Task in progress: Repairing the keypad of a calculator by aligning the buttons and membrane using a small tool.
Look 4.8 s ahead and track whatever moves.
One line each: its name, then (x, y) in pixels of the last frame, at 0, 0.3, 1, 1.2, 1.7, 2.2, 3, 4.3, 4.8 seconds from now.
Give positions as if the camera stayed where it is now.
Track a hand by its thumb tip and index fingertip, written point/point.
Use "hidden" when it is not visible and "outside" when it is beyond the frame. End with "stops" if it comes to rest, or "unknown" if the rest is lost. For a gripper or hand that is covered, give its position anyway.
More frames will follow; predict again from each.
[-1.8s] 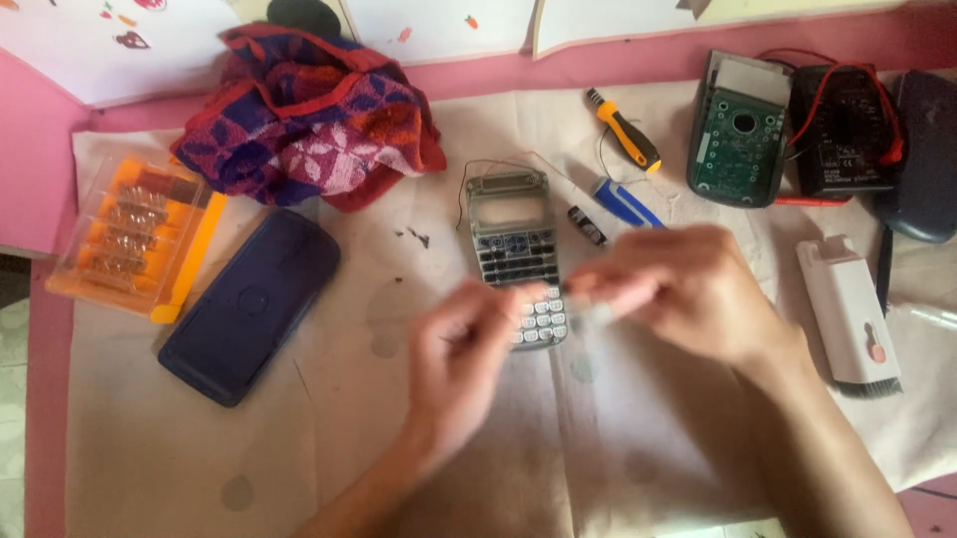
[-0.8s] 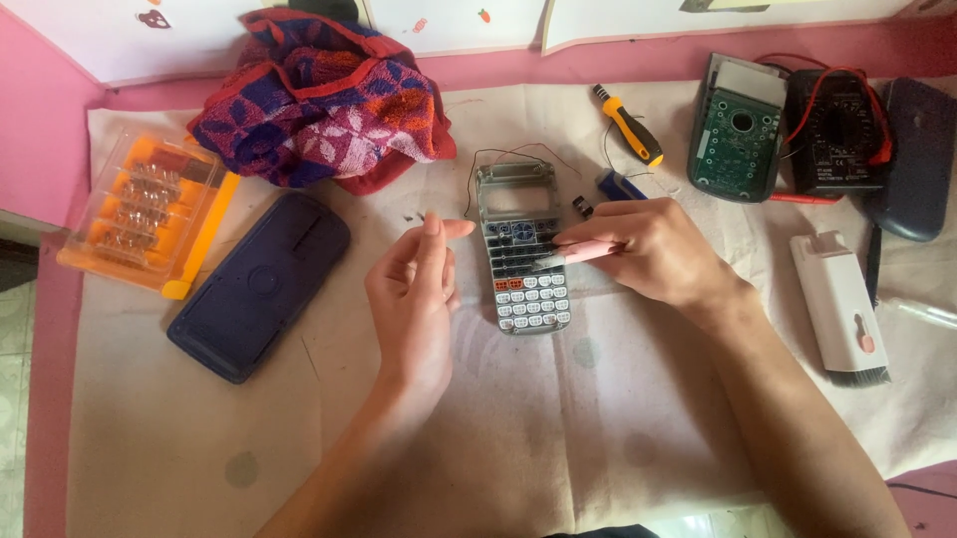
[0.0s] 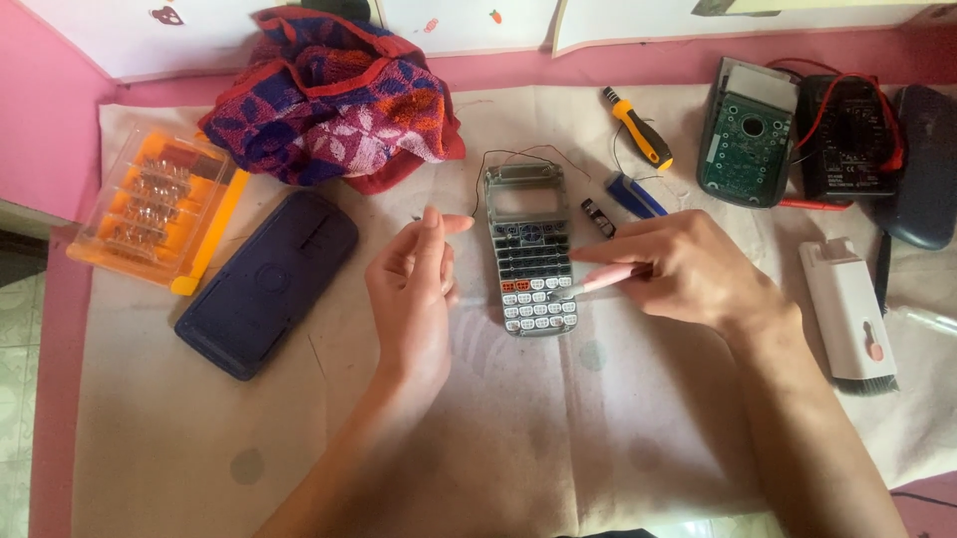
pink and grey pen-shaped cleaning tool: (607, 276) (606, 275) (606, 276) (602, 276) (595, 278) (587, 278) (577, 281) (575, 237) (571, 242)
left hand: (435, 212)/(469, 225) (436, 210)/(470, 225) (435, 211)/(470, 228) (436, 212)/(468, 229) (437, 211)/(470, 228) (484, 230)/(480, 232) (498, 268)/(487, 242) stops
right hand: (628, 270)/(578, 258) (628, 267)/(579, 255) (636, 269)/(585, 252) (632, 268)/(579, 252) (618, 270)/(573, 255) (598, 268)/(560, 252) (591, 271)/(556, 253) (563, 249)/(552, 243) (559, 249)/(550, 241)

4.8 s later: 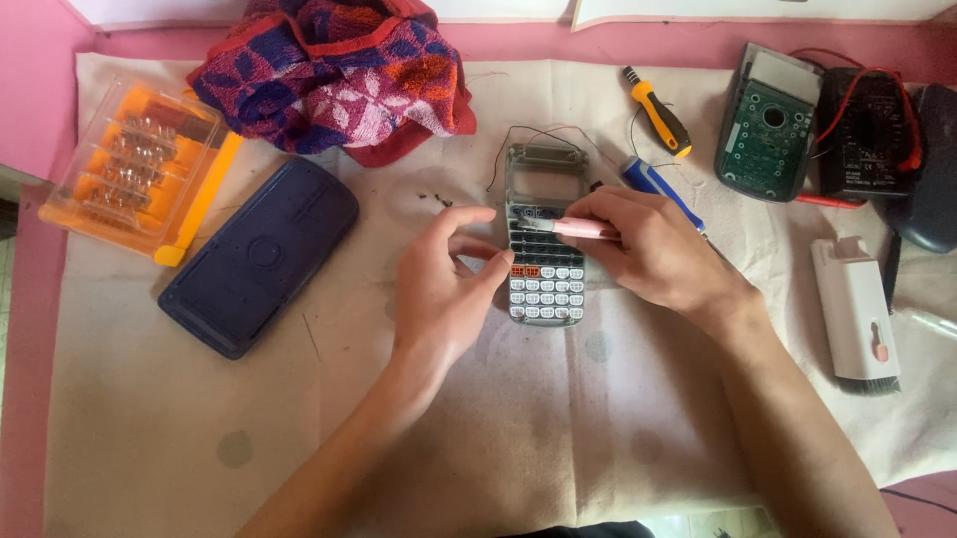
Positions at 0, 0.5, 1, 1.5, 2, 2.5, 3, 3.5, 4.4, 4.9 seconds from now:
pink and grey pen-shaped cleaning tool: (585, 229) (584, 226) (708, 180) (594, 239) (592, 250) (537, 263) (536, 255) (542, 247) (555, 242) (529, 264)
small black calculator button: hidden hidden (662, 233) (581, 279) (537, 244) (496, 212) (516, 209) hidden hidden hidden
left hand: (506, 258)/(495, 217) (506, 257)/(497, 219) (511, 239)/(494, 214) (582, 290)/(581, 251) (510, 230)/(516, 199) (497, 216)/(518, 206) (523, 223)/(542, 214) (531, 226)/(553, 228) (538, 243)/(553, 258) (490, 227)/(512, 209)
right hand: (572, 236)/(563, 227) (570, 235)/(561, 232) (671, 213)/(670, 224) (587, 265)/(575, 273) (609, 224)/(539, 264) (556, 256)/(516, 297) (550, 237)/(521, 282) (554, 230)/(527, 279) (571, 232)/(533, 281) (547, 251)/(525, 312)

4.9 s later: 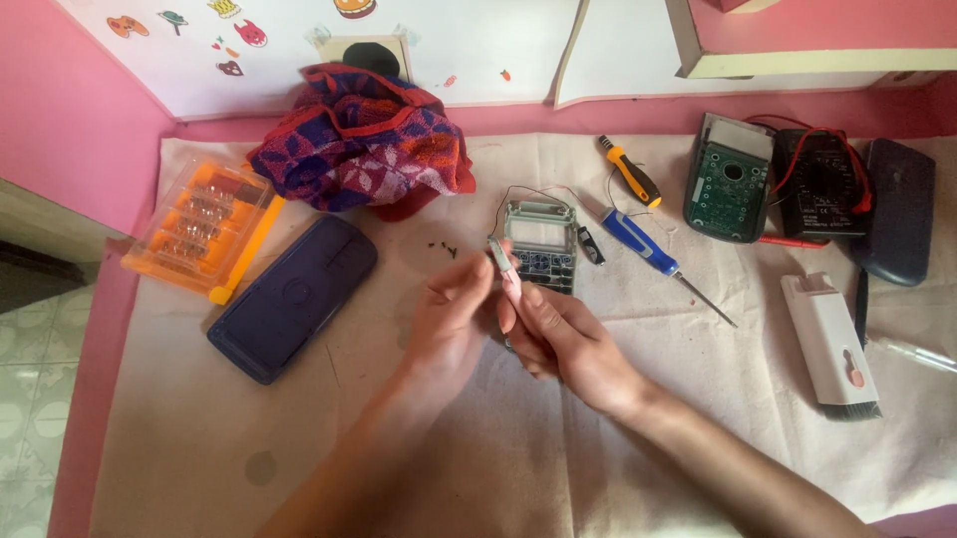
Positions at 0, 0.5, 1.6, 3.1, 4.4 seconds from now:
pink and grey pen-shaped cleaning tool: (513, 291) (506, 289) (508, 292) (594, 304) (591, 281)
left hand: (483, 264)/(501, 249) (496, 266)/(505, 270) (498, 263)/(514, 283) (536, 290)/(538, 292) (501, 264)/(510, 268)
right hand: (527, 280)/(511, 333) (524, 287)/(503, 334) (526, 289)/(507, 336) (535, 289)/(538, 285) (568, 282)/(556, 282)

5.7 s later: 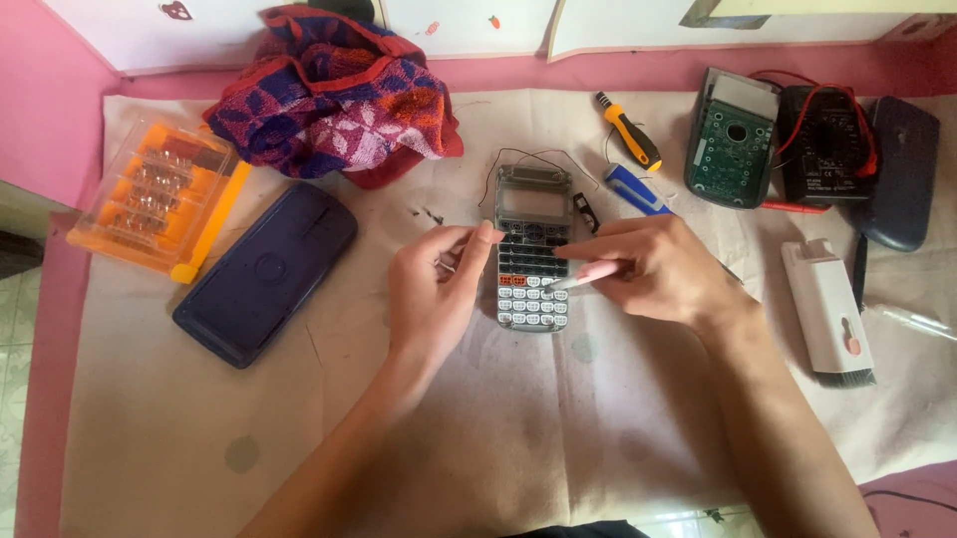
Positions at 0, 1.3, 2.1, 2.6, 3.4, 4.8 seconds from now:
pink and grey pen-shaped cleaning tool: (595, 271) (554, 257) (548, 262) (565, 247) (523, 191) (524, 258)
left hand: (487, 229)/(496, 236) (487, 233)/(491, 225) (467, 222)/(475, 217) (466, 222)/(472, 217) (459, 216)/(463, 211) (475, 226)/(494, 223)
right hand: (593, 267)/(560, 255) (556, 252)/(541, 242) (547, 250)/(539, 244) (556, 244)/(549, 238) (513, 200)/(514, 200) (554, 240)/(491, 294)

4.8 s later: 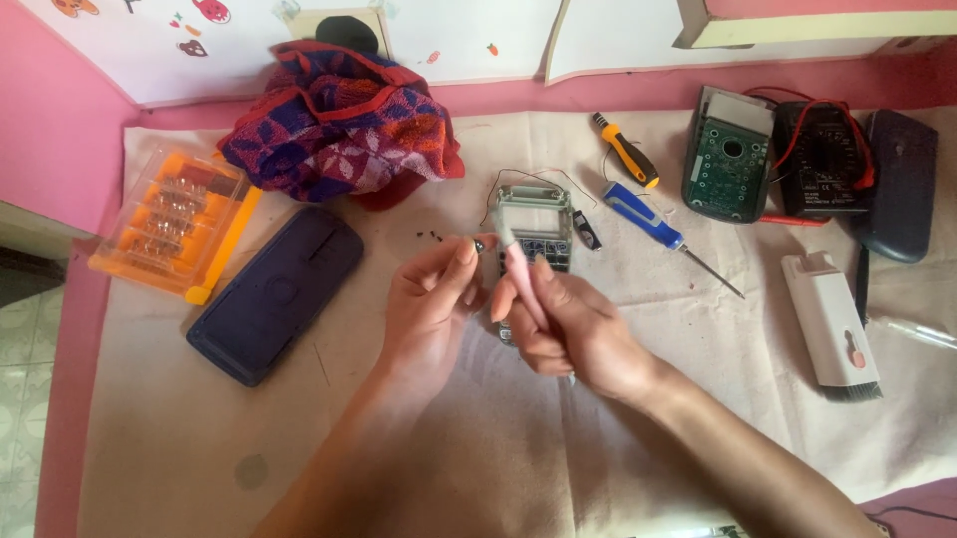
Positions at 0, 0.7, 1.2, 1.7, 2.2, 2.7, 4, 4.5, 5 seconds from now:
pink and grey pen-shaped cleaning tool: (520, 276) (486, 286) (489, 286) (488, 293) (584, 230) (572, 321) (571, 287) (577, 267) (576, 271)
small black calculator button: (480, 245) hidden hidden hidden (458, 239) (518, 279) (517, 271) hidden hidden
left hand: (473, 246)/(492, 242) (468, 247)/(492, 247) (473, 248)/(490, 261) (466, 253)/(480, 260) (451, 241)/(476, 236) (504, 272)/(525, 270) (517, 272)/(513, 272) (452, 234)/(460, 223) (452, 233)/(460, 223)
right hand: (548, 260)/(489, 312) (506, 275)/(479, 337) (510, 275)/(486, 338) (509, 281)/(483, 346) (599, 246)/(539, 261) (519, 291)/(515, 270) (532, 270)/(526, 269) (552, 272)/(540, 270) (559, 270)/(544, 267)

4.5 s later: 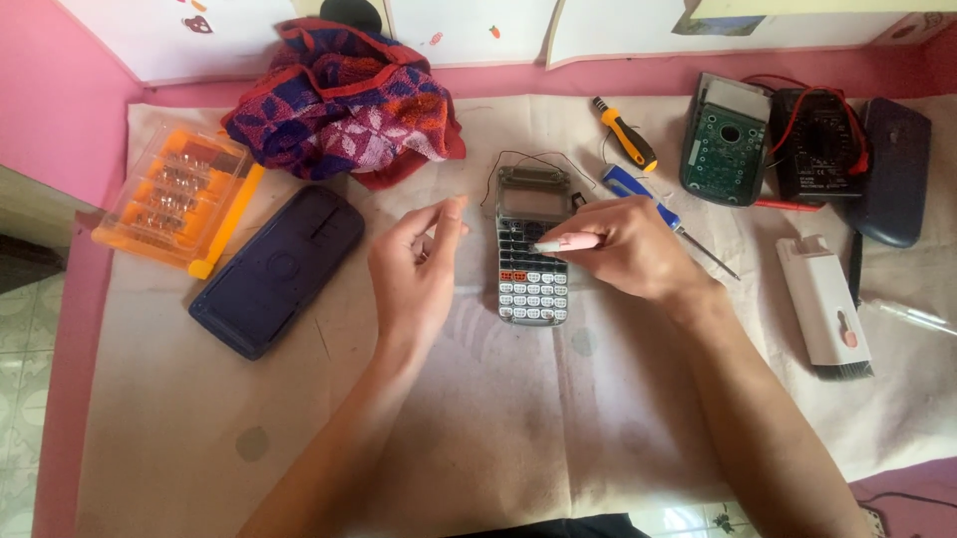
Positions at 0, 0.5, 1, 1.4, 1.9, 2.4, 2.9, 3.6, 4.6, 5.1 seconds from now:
pink and grey pen-shaped cleaning tool: (576, 242) (575, 247) (580, 251) (583, 250) (608, 182) (593, 190) (587, 199) (586, 203) (631, 181) (598, 198)
left hand: (454, 208)/(461, 198) (454, 207)/(462, 198) (453, 209)/(464, 199) (465, 211)/(470, 208) (520, 246)/(528, 247) (523, 243)/(519, 246) (517, 239)/(516, 242) (522, 243)/(516, 250) (553, 208)/(562, 201) (542, 227)/(548, 208)
right hand: (551, 247)/(539, 245) (558, 246)/(543, 243) (570, 250)/(547, 249) (573, 249)/(544, 244) (586, 193)/(589, 188) (586, 199)/(583, 203) (580, 202)/(578, 218) (579, 202)/(579, 226) (579, 198)/(576, 215) (542, 225)/(547, 235)

